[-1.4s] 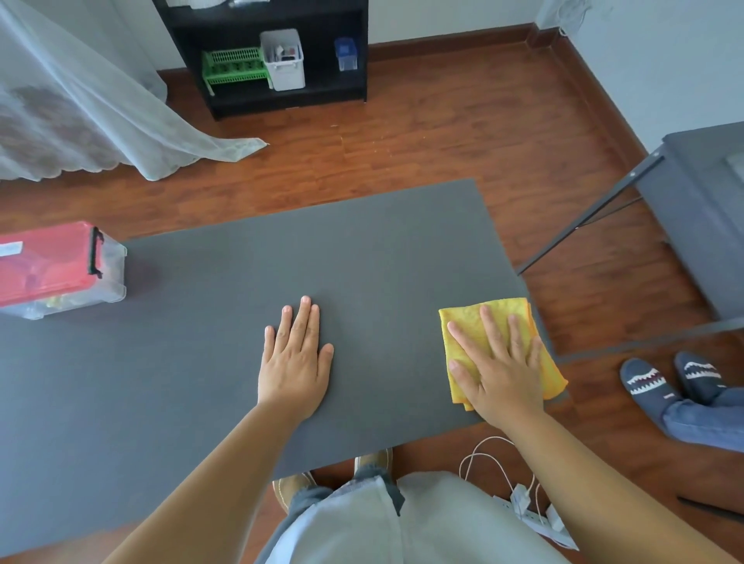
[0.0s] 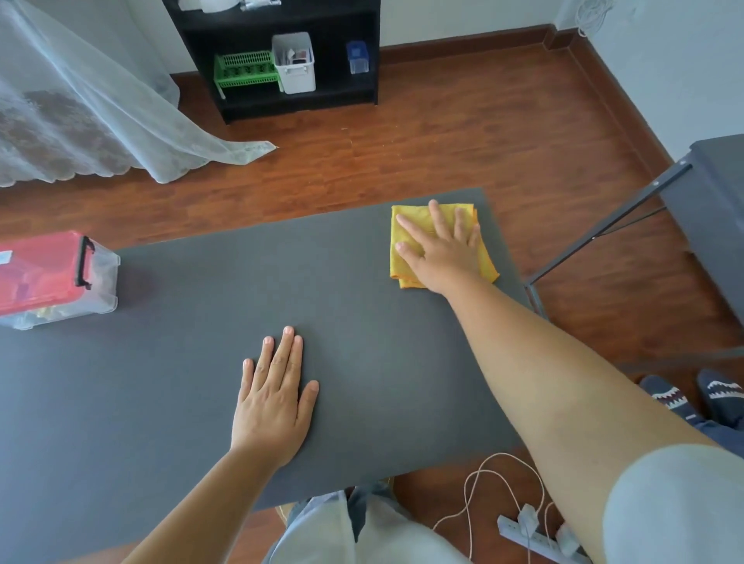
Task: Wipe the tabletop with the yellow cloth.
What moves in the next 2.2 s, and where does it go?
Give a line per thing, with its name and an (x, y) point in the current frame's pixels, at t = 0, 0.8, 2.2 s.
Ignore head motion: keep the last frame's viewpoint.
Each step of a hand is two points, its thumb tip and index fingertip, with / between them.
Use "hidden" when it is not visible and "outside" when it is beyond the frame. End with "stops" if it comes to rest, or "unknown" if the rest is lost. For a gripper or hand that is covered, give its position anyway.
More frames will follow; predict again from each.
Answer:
yellow cloth: (439, 244) (356, 348) (459, 339)
left hand: (309, 380)/(292, 338) (294, 378)/(282, 337) (288, 381)/(280, 341)
right hand: (400, 243)/(402, 219) (314, 361)/(309, 324) (418, 342)/(418, 306)

